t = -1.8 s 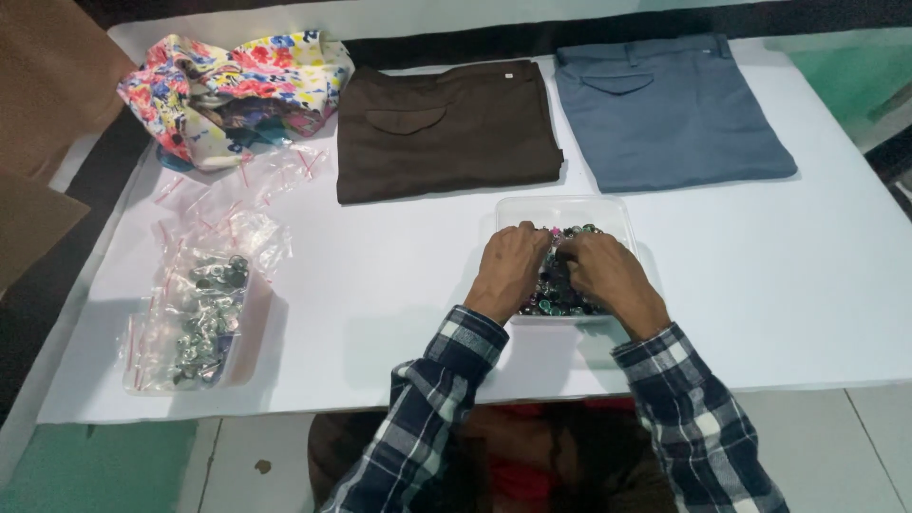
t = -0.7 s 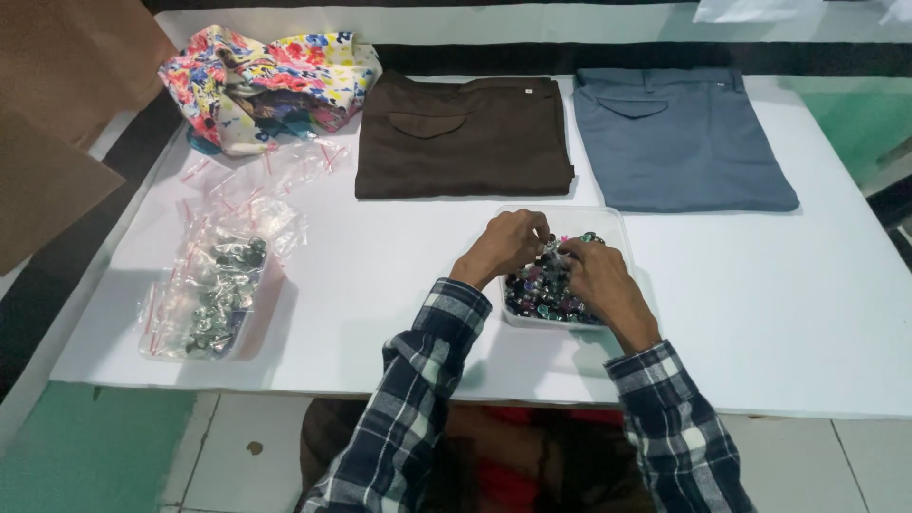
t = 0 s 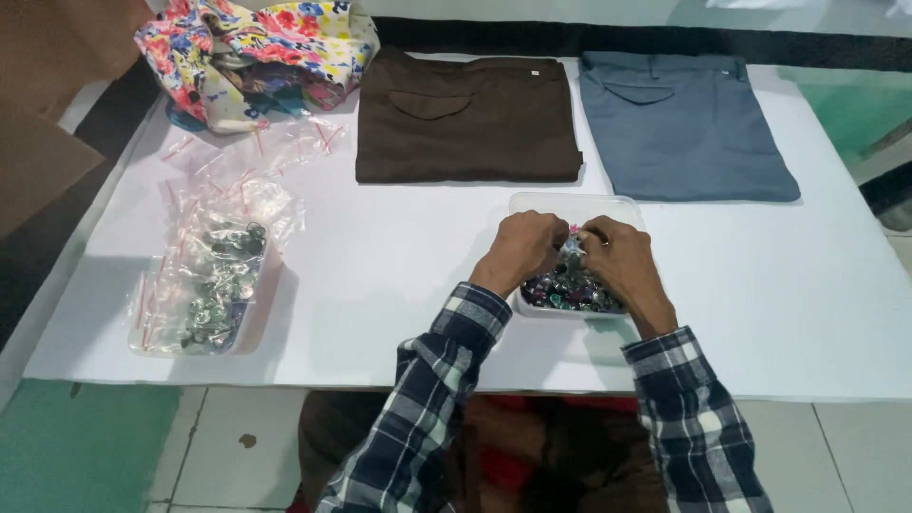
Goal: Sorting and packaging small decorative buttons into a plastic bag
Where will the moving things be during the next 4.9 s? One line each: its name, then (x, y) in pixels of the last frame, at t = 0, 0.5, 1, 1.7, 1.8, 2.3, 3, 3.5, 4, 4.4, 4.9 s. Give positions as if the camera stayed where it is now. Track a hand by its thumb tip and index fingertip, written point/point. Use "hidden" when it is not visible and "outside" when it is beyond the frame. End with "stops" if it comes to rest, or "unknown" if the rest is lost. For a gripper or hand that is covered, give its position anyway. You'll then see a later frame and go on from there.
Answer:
left hand: (545, 247)/(563, 240) (553, 244)/(567, 232) (559, 243)/(572, 242) (543, 250)/(564, 232) (543, 253)/(564, 234) (552, 246)/(572, 228) (562, 240)/(581, 229) (555, 243)/(573, 239) stops
right hand: (582, 237)/(578, 232) (578, 258)/(570, 234) (585, 243)/(578, 220) (586, 245)/(578, 231) (583, 264)/(571, 252) (582, 249)/(571, 239) (585, 239)/(571, 226) (600, 274)/(596, 269) (592, 248)/(586, 241) (594, 247)/(589, 247) (579, 277)/(579, 269)

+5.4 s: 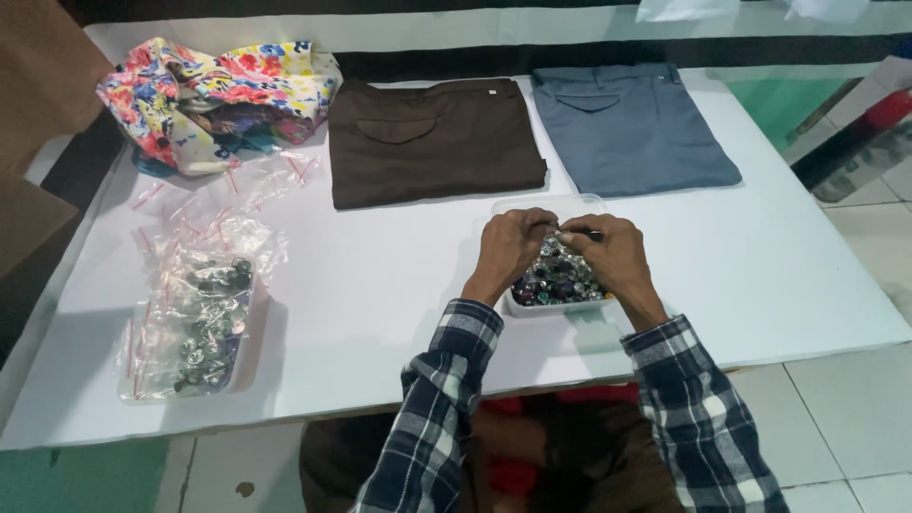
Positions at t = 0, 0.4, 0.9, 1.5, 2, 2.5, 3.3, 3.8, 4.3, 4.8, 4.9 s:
dark round button: hidden (549, 225) (485, 255) (416, 288) stops
dark round button: hidden (557, 224) (490, 256) (426, 286) (423, 282) (423, 279) (423, 280) stops
left hand: (547, 227)/(559, 219) (554, 225)/(559, 210) (431, 284)/(435, 272) (411, 296)/(416, 281) (407, 288)/(407, 267) (407, 287)/(408, 263) (405, 289)/(407, 264) (406, 290)/(405, 266) (415, 291)/(401, 260) (535, 263)/(555, 255) (533, 264)/(560, 246)
right hand: (565, 236)/(562, 224) (563, 222)/(565, 212) (442, 284)/(432, 279) (431, 294)/(428, 281) (429, 288)/(426, 274) (428, 285)/(427, 269) (426, 287)/(425, 268) (427, 288)/(426, 270) (430, 289)/(436, 269) (581, 255)/(572, 245) (571, 264)/(562, 254)

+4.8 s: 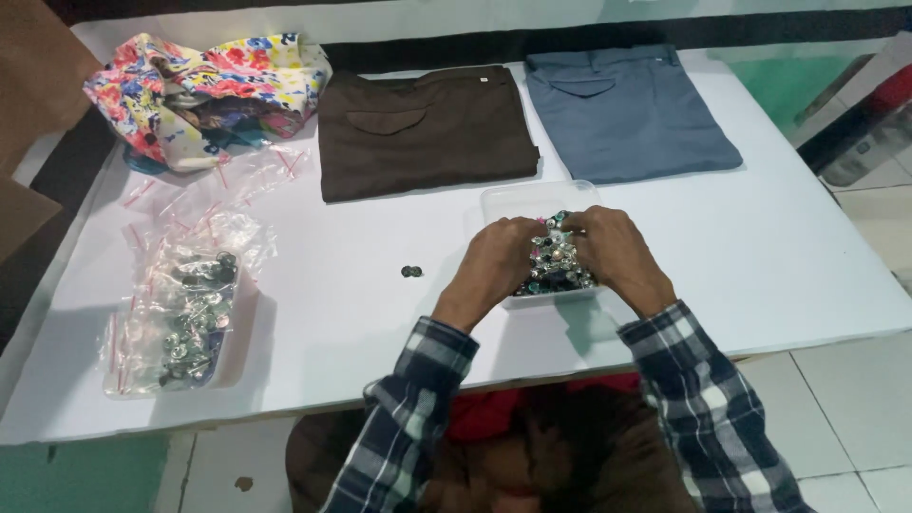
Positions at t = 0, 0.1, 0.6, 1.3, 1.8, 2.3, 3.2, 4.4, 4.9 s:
shiny round button: hidden hidden hidden hidden hidden hidden (434, 279) (412, 276) (412, 277)
shiny round button: hidden hidden hidden hidden hidden hidden (449, 277) (423, 275) (423, 276)
left hand: (526, 246)/(546, 238) (525, 247)/(553, 229) (548, 238)/(551, 219) (538, 238)/(538, 229) (535, 229)/(539, 221) (533, 225)/(539, 217) (427, 286)/(426, 279) (402, 282)/(394, 269) (409, 288)/(386, 268)
right hand: (574, 238)/(565, 228) (564, 247)/(555, 237) (561, 229)/(552, 228) (556, 226)/(548, 223) (555, 238)/(556, 233) (559, 223)/(549, 217) (448, 283)/(444, 272) (421, 279)/(422, 266) (433, 286)/(430, 273)

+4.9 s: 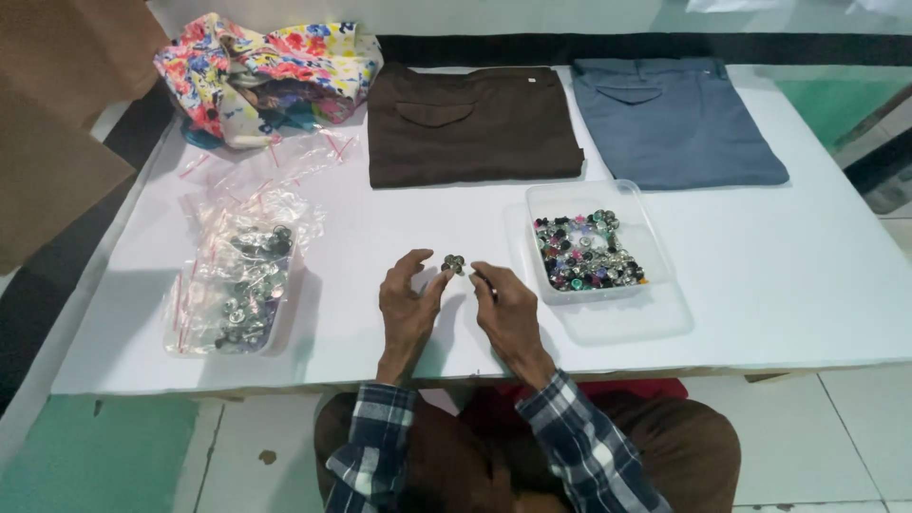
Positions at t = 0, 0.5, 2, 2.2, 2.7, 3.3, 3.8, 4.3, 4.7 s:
left hand: (451, 276)/(431, 254) (563, 248)/(584, 238) (579, 235)/(594, 226) (574, 232)/(591, 215) (579, 236)/(589, 229) (577, 232)/(587, 223) stops
right hand: (476, 275)/(473, 262) (619, 228)/(607, 229) (595, 229)/(584, 243) (603, 223)/(593, 235) (613, 248)/(602, 243) (610, 221)/(599, 217) (629, 239)/(619, 232) (606, 219)/(594, 212) (597, 227)/(593, 212)

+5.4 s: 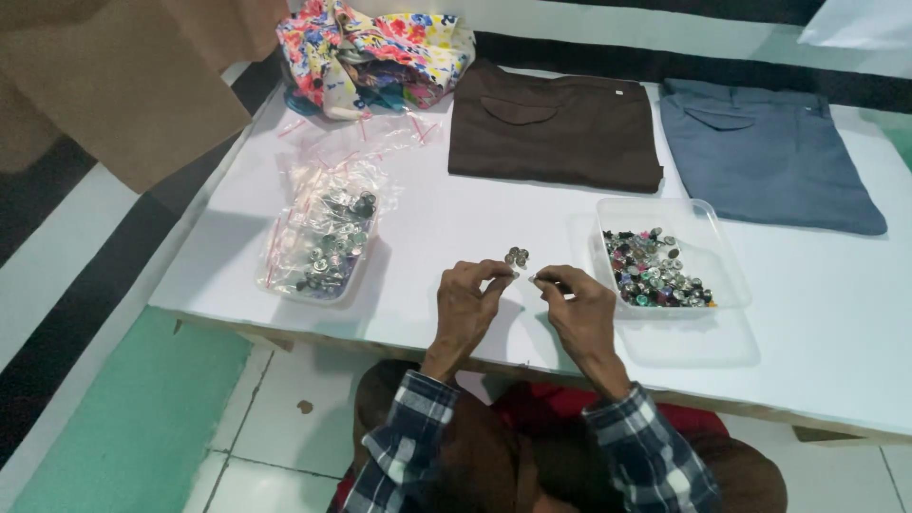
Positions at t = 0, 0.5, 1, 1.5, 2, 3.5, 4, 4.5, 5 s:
greenish round button: (533, 279) (521, 267) stops
left hand: (512, 278)/(514, 272) (501, 268)/(499, 252) (508, 267)/(504, 252) (517, 273)/(504, 253) (610, 263)/(616, 250) (647, 261)/(657, 258) (643, 259)/(649, 261) (641, 259)/(645, 257) (642, 257)/(645, 254)
right hand: (541, 282)/(541, 272) (524, 269)/(523, 259) (525, 267)/(524, 256) (534, 257)/(538, 251) (679, 279)/(652, 262) (665, 262)/(642, 260) (680, 252)/(664, 241) (680, 263)/(674, 261) (685, 249)/(673, 236)

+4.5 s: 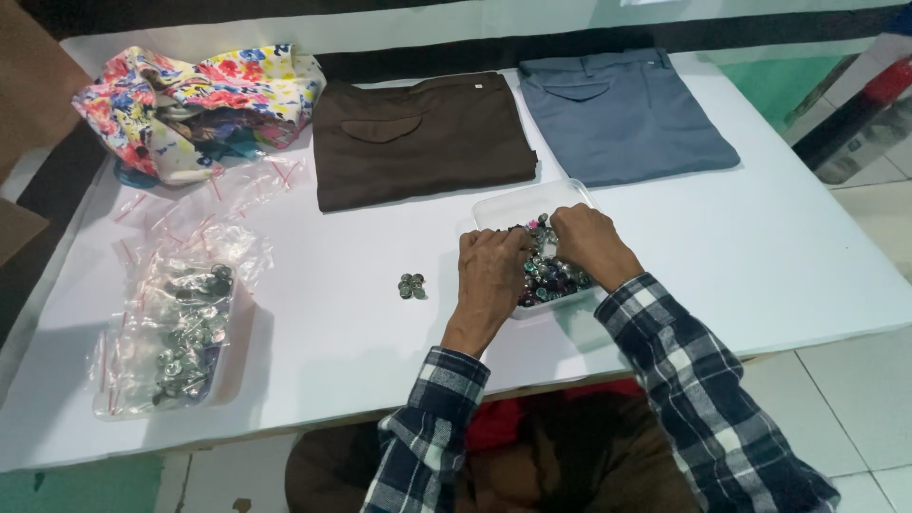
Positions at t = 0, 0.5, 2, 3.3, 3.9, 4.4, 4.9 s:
silver-rimmed round button: hidden hidden (394, 302) (416, 312) stops
silver-rimmed round button: hidden (544, 228) (419, 299) hidden (426, 306) stops
left hand: (524, 252)/(527, 249) (524, 249)/(525, 246) (402, 309)/(396, 294) (445, 291)/(436, 284) (532, 266)/(537, 265) (543, 253)/(546, 255) (566, 245)/(573, 235)
right hand: (567, 241)/(563, 240) (557, 233)/(544, 222) (423, 304)/(418, 291) (522, 270)/(520, 263) (568, 258)/(558, 253) (581, 239)/(575, 229) (584, 243)/(576, 230)

